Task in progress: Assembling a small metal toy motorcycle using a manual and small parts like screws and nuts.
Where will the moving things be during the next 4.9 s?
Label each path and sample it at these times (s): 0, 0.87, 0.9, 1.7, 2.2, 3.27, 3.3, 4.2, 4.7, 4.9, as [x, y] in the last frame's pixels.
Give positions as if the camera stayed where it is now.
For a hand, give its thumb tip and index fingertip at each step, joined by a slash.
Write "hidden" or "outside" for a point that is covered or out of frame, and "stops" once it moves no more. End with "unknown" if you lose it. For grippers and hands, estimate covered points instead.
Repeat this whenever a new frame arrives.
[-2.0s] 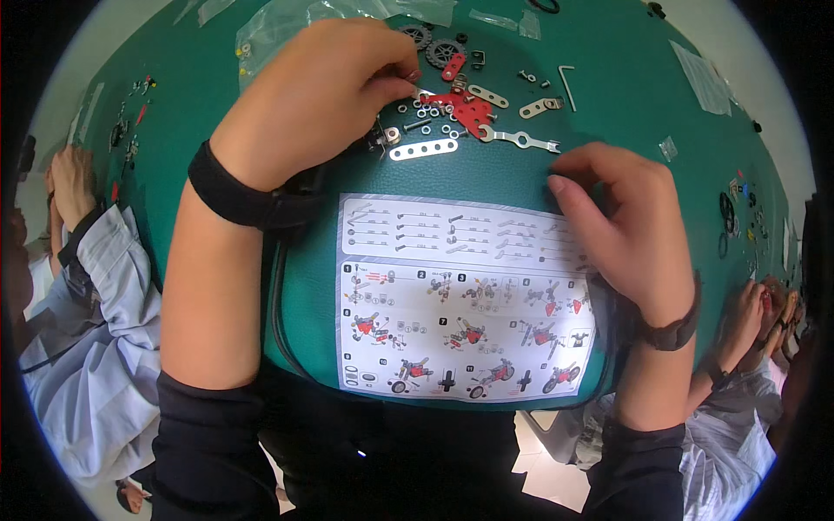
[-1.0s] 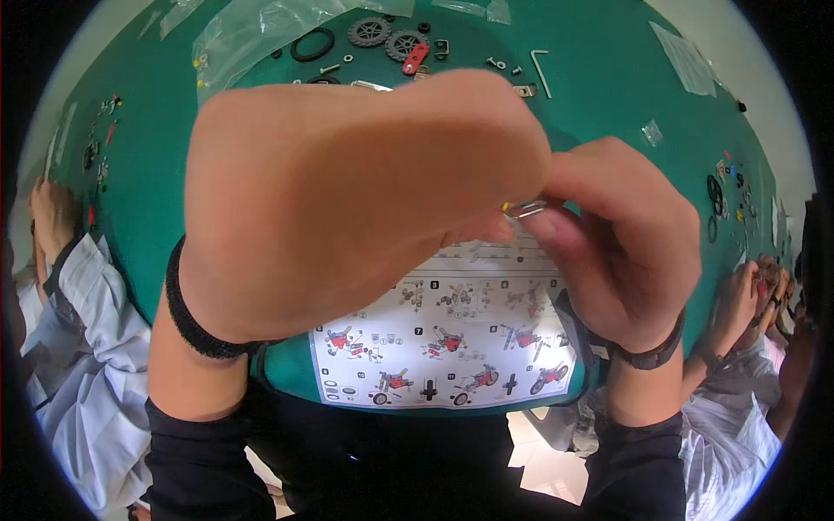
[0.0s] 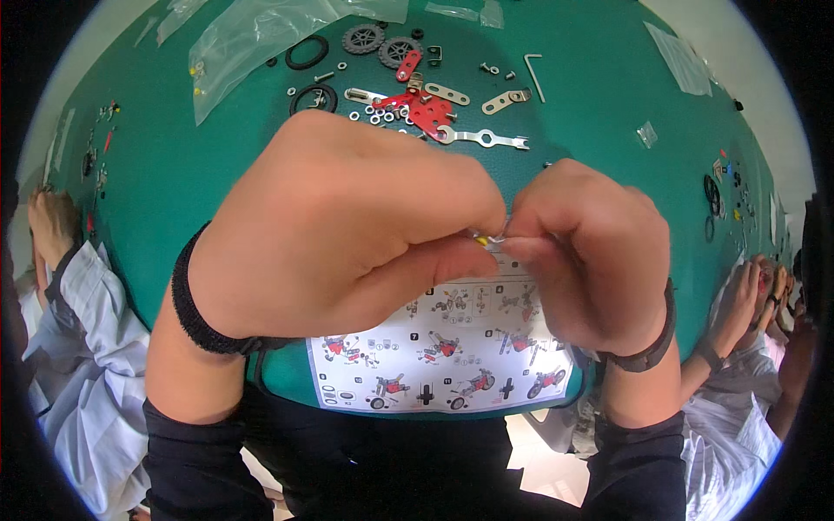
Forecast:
silver two-hole angle bracket: [495, 241] [504, 171] [504, 170] [522, 138] [513, 146] [490, 155] stops
small yellow cap: [482, 241] hidden hidden hidden hidden hidden hidden [324, 64] stops
silver U-shaped bracket: [434, 56] [434, 56] [434, 56] [434, 56] hidden [470, 110] [469, 116] hidden hidden hidden
left hand: [459, 267]/[451, 237] [345, 73]/[362, 50] [326, 62]/[343, 40] [410, 61]/[402, 32] [416, 51]/[414, 36] [436, 130]/[462, 94] [434, 132]/[458, 96] outside outside outside
right hand: [512, 243]/[518, 243] [534, 188]/[542, 188] [535, 186]/[542, 185] [560, 154]/[561, 151] [552, 163]/[552, 158] [542, 241]/[546, 241] [541, 241]/[546, 244] [522, 162]/[513, 127] [576, 166]/[579, 152] [546, 141]/[548, 131]

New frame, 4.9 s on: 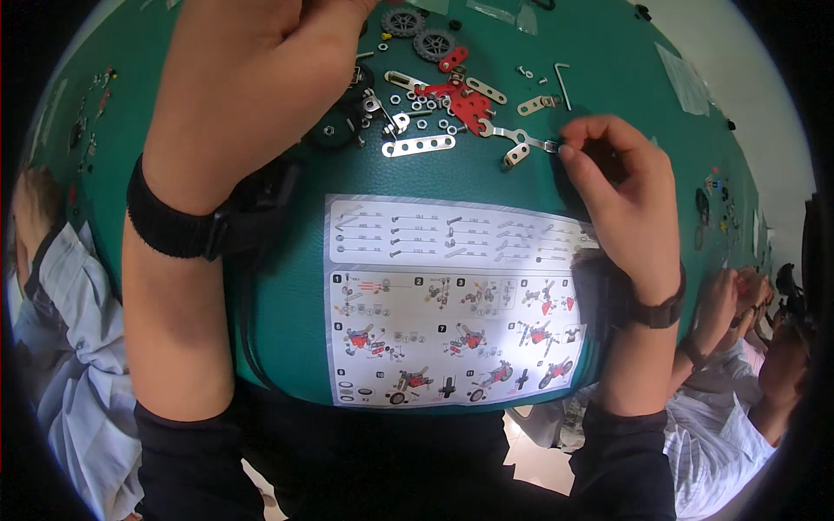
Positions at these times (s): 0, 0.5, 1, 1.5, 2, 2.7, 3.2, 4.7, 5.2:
silver U-shaped bracket: hidden [455, 4] [550, 128] [540, 148] [541, 154] hidden hidden [514, 185] [532, 197]
small silver bent bracket: [546, 102] [553, 106] [547, 143] [533, 203] hidden hidden hidden [612, 168] [552, 194]
left hand: outside [435, 17]/[456, 3] [473, 124]/[476, 99] [499, 204]/[504, 177] [498, 210]/[506, 187] [435, 195]/[442, 168] [394, 200]/[402, 182] [475, 230]/[487, 203] [506, 208]/[522, 173]
right hand: [572, 149]/[572, 139] [561, 111]/[567, 114] [596, 175]/[585, 159] [556, 200]/[536, 172] unknown

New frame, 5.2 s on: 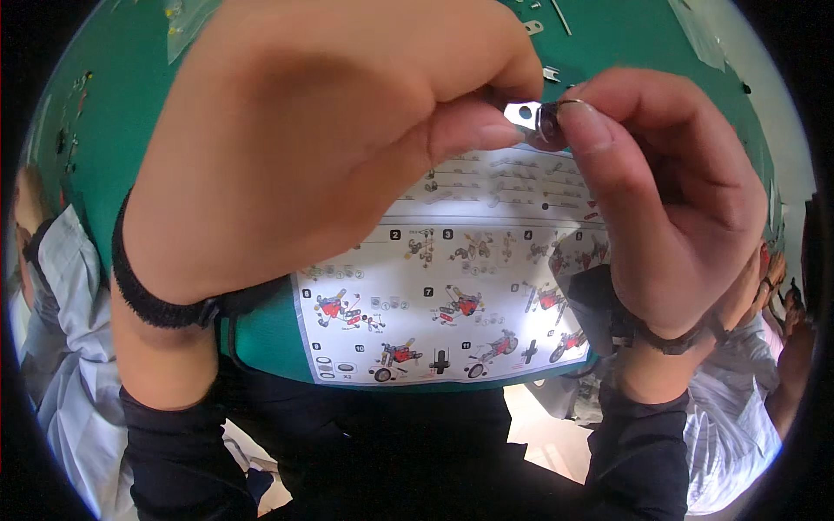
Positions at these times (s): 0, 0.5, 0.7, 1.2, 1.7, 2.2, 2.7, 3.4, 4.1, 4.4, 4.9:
silver U-shaped bracket: [524, 116] [540, 99] [557, 89] hidden hidden hidden hidden hidden hidden hidden outside
small silver bent bracket: [553, 119] [556, 93] [581, 88] [592, 112] [600, 123] [581, 100] [574, 100] [558, 79] [516, 10] outside outside
left hand: [488, 131]/[506, 82] [533, 141]/[529, 93] [548, 132]/[548, 81] unknown
right hand: [577, 131]/[572, 101] [588, 107]/[588, 79] [603, 115]/[607, 79] [624, 149]/[624, 100] [627, 151]/[631, 110] [622, 130]/[615, 89] [615, 130]/[607, 87] [590, 128]/[580, 77] [598, 116]/[569, 67] [598, 102]/[557, 54] [582, 96]/[584, 79]

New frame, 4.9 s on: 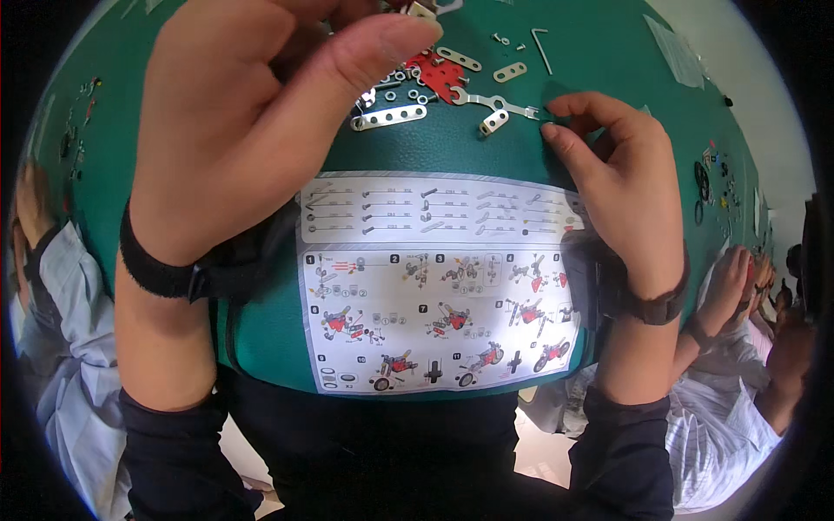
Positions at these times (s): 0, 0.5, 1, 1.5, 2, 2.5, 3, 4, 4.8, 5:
silver U-shaped bracket: [420, 12] [440, 51] [456, 86] [500, 160] [527, 219] hidden hidden hidden [516, 216] [512, 208]
small silver bent bracket: [448, 7] [467, 47] [482, 83] [533, 164] [543, 217] hidden hidden hidden hidden [526, 194]
short silver screw: [547, 124] [551, 118] [557, 110] [552, 184] [534, 237] hidden hidden hidden [539, 197] [534, 195]
left hand: [418, 29]/[395, 5] [485, 36]/[447, 1] [481, 133]/[443, 80] [484, 192]/[479, 138] [499, 233]/[499, 205] [524, 257]/[501, 225] [497, 267]/[492, 248] [546, 209]/[500, 199] [561, 195]/[506, 172] [545, 198]/[499, 175]
right hand: [559, 131]/[562, 115] [581, 102]/[595, 106] [581, 142]/[580, 104] [558, 201]/[584, 178] [536, 268]/[562, 234] [508, 254]/[542, 211] [513, 279]/[525, 219] [532, 201]/[543, 185] [562, 185]/[544, 175] [561, 186]/[539, 169]

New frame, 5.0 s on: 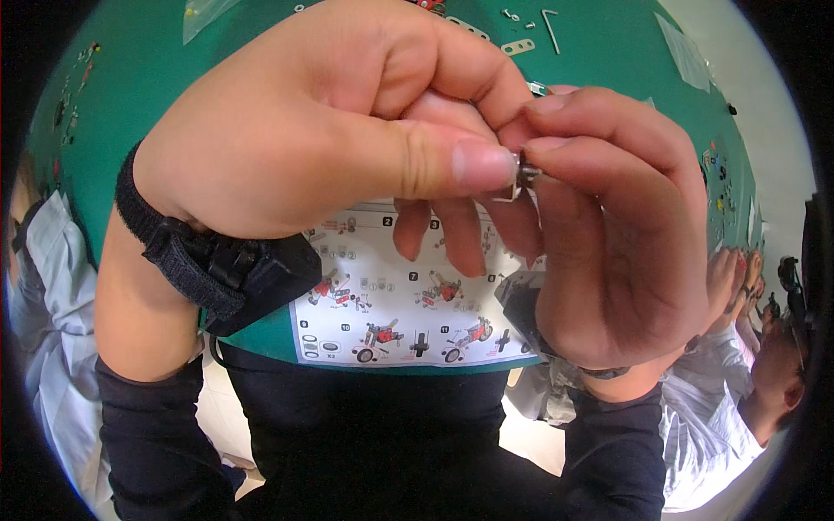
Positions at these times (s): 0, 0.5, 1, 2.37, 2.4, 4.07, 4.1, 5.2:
silver U-shaped bracket: [508, 182] [512, 176] [520, 152] [545, 135] [545, 133] [505, 150] [506, 150] [522, 128]
small silver bent bracket: [524, 169] [529, 174] [534, 149] [541, 157] [543, 157] [532, 133] [533, 133] [546, 114]
short silver screw: [532, 172] [533, 172] [544, 154] [542, 156] [543, 156] hidden hidden [531, 131]
left hand: [543, 172]/[497, 151] [534, 162]/[504, 151] [530, 124]/[520, 125] [527, 96]/[527, 127] [524, 94]/[530, 122] [512, 97]/[514, 122] [510, 98]/[514, 122] [486, 142]/[508, 100]
right hand: [559, 165]/[538, 145] [566, 161]/[549, 136] [576, 159]/[553, 131] [532, 163]/[563, 146] [534, 161]/[566, 145] [539, 133]/[561, 121] [538, 133]/[561, 120] [549, 140]/[562, 126]

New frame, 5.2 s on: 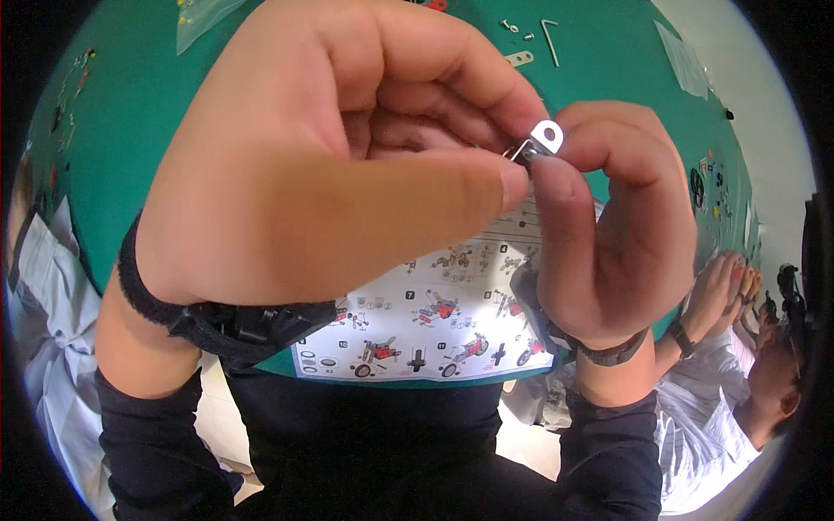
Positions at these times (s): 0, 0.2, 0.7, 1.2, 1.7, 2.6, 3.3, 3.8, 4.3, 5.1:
silver U-shaped bracket: [520, 151] [514, 146] [505, 149] [503, 143] [500, 154] hidden [503, 144] [495, 182] [530, 168] [499, 193]
small silver bent bracket: [545, 137] [543, 141] [532, 142] [531, 137] [534, 153] [529, 157] [523, 150] [511, 179] [554, 169] [522, 200]
short silver screw: [529, 154] hidden hidden hidden hidden hidden [515, 156] [527, 165] [541, 176] [511, 196]
left hand: [484, 166]/[506, 121] [445, 159]/[465, 119] [468, 168]/[476, 126] [438, 150]/[473, 112] [463, 164]/[520, 144] [466, 192]/[469, 159] [450, 144]/[480, 121] [456, 186]/[506, 165] [461, 188]/[503, 125] [421, 196]/[463, 157]
right hand: [546, 162]/[560, 150] [547, 166]/[559, 146] [541, 168]/[551, 146] [549, 170]/[544, 141] [555, 174]/[587, 138] [545, 178]/[520, 154] [541, 160]/[518, 116] [536, 197]/[555, 105] [564, 174]/[537, 133] [540, 192]/[517, 174]

